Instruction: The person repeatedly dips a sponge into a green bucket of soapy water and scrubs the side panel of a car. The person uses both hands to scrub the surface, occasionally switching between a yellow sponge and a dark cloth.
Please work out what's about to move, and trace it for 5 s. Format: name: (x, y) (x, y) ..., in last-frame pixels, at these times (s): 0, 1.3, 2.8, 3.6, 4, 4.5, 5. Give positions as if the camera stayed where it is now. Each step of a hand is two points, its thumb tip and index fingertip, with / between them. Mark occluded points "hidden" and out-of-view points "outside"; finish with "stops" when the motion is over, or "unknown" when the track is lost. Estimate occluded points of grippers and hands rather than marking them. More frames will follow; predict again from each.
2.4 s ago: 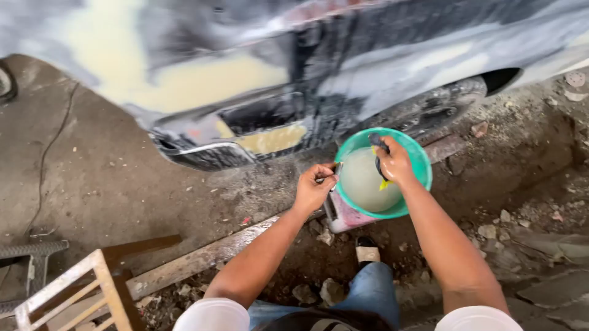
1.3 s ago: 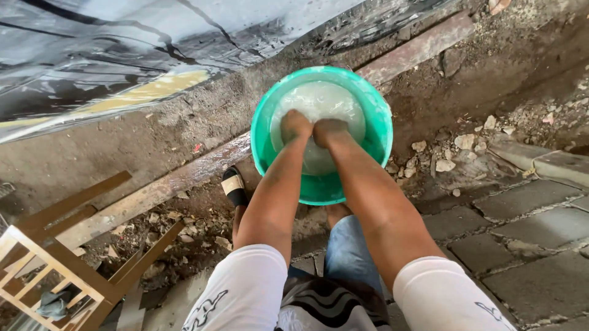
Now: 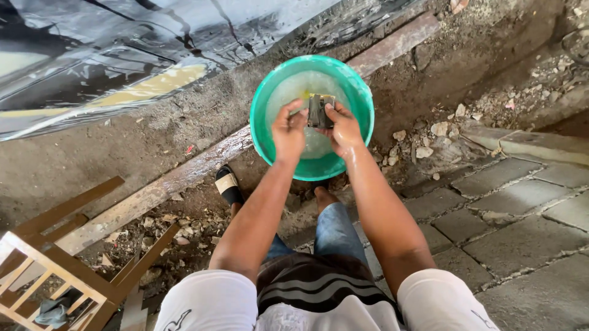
yellow and dark grey cloth: (305, 96) hidden (330, 138) (257, 148) outside hidden hidden
dark sanding sponge block: (320, 110) (321, 125) (352, 133) (324, 130) (246, 153) outside outside
left hand: (305, 113)/(301, 103) (302, 111)/(300, 104) (342, 137)/(318, 130) (269, 157)/(256, 146) outside unknown
right hand: (329, 105)/(322, 103) (322, 136)/(326, 122) (352, 122)/(357, 120) (322, 135)/(329, 129) (242, 164)/(249, 145) outside outside

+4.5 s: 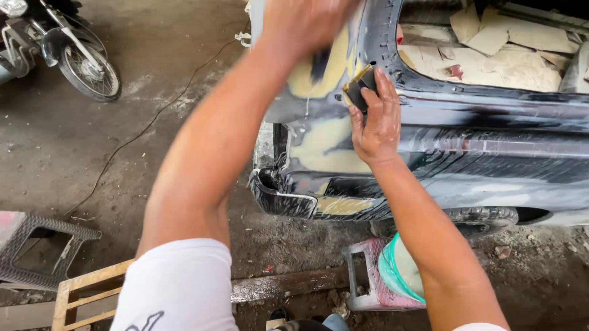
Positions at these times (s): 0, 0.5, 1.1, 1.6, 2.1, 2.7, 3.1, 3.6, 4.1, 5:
yellow and dark grey cloth: hidden hidden (258, 43) (257, 50) (253, 44) (256, 58) (253, 59) (244, 58) (287, 3) (298, 2)
dark sanding sponge block: (362, 88) (355, 85) outside outside outside (281, 74) (273, 69) (351, 18) (355, 69) (370, 85)
right hand: (355, 104)/(366, 90) (351, 102)/(361, 87) (324, 33)/(310, 10) (324, 33)/(316, 18) (314, 29)/(307, 12) (303, 66)/(291, 59) (297, 59)/(284, 49) (339, 64)/(330, 53) (359, 91)/(364, 75) (368, 100)/(374, 83)

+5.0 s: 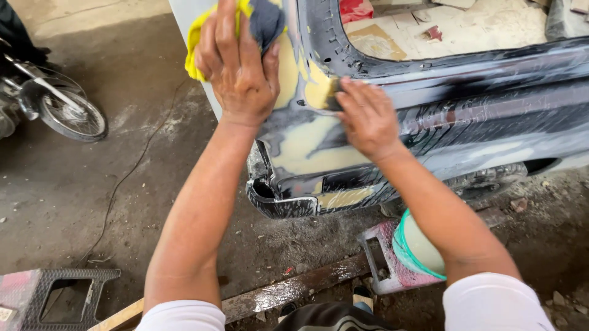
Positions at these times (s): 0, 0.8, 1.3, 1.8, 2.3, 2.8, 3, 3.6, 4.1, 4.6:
yellow and dark grey cloth: (237, 33) (244, 32) (251, 36) (248, 36) (247, 38) (249, 35) (251, 39) (249, 35) (255, 43) (252, 39)
dark sanding sponge block: (337, 94) (331, 92) (315, 78) (319, 81) (346, 91) (330, 98) (320, 91) (329, 94) (316, 68) (316, 18)
left hand: (274, 43)/(242, 13) (283, 40)/(252, 8) (283, 45)/(252, 16) (282, 52)/(254, 20) (282, 50)/(254, 19) (284, 51)/(257, 20) (283, 54)/(258, 22) (282, 53)/(258, 22) (286, 57)/(261, 26) (278, 55)/(248, 24)
right hand: (339, 109)/(341, 91) (332, 105)/(337, 85) (320, 94)/(325, 71) (322, 98)/(328, 77) (347, 105)/(350, 87) (326, 114)/(327, 101) (321, 111)/(322, 96) (331, 109)/(331, 94) (310, 87)/(312, 71) (306, 56)/(309, 36)

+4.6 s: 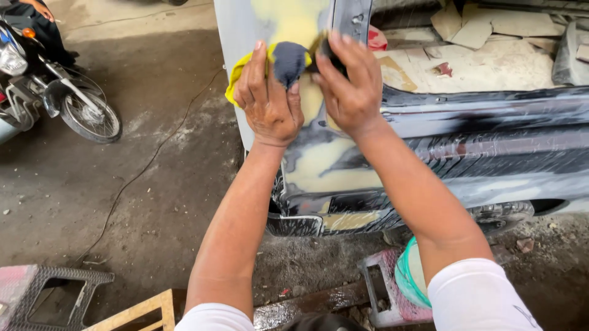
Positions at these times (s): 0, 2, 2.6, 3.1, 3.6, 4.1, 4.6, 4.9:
dark sanding sponge block: (329, 53) hidden (326, 75) (346, 119) (407, 119) (410, 111) (373, 112) (359, 113)

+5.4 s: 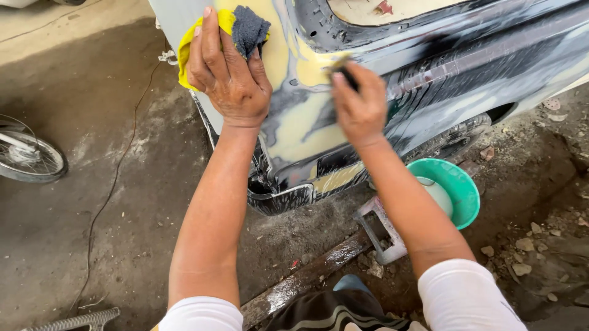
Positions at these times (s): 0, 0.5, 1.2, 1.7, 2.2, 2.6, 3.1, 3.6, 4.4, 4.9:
yellow and dark grey cloth: (225, 39) (222, 34) (290, 99) (323, 84) (247, 10) (313, 115) (345, 177) (345, 193) (351, 187) (349, 188)
dark sanding sponge block: (342, 74) (335, 86) (353, 79) (369, 61) (370, 67) (366, 81) (336, 157) (338, 162) (344, 168) (344, 169)
left hand: (251, 49)/(218, 22) (253, 44)/(218, 20) (307, 109)/(315, 89) (339, 95)/(326, 72) (284, 4)/outside (331, 121)/(332, 108) (340, 153)/(338, 147) (335, 161)/(334, 153) (344, 192)/(343, 177) (344, 185)/(341, 179)
right hand: (330, 88)/(331, 74) (325, 100)/(320, 90) (350, 94)/(348, 84) (361, 81)/(364, 68) (361, 82)/(368, 69) (367, 90)/(374, 73) (343, 168)/(345, 151) (339, 177)/(333, 157) (343, 183)/(335, 170) (343, 183)/(334, 171)

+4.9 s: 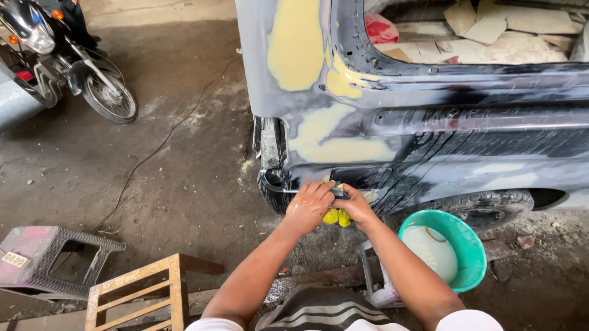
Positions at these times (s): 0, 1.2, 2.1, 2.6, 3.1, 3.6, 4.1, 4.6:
yellow and dark grey cloth: (337, 213) (337, 181) (349, 202) (448, 245) (442, 232) (444, 238) (446, 244) (423, 242)
dark sanding sponge block: (337, 192) (321, 193) (338, 203) (440, 234) (428, 233) (411, 227) (405, 231) (401, 223)
left hand: (328, 205)/(328, 198) (321, 189)/(319, 192) (339, 198)/(337, 197) (441, 237)/(434, 236) (434, 235)/(424, 236) (420, 232)/(407, 231) (414, 233)/(401, 235) (409, 225)/(397, 228)
right hand: (333, 205)/(330, 192) (338, 171)/(341, 167) (354, 186)/(359, 185) (461, 237)/(470, 233) (444, 237)/(448, 229) (419, 248)/(423, 240) (460, 253)/(462, 243) (430, 250)/(426, 240)

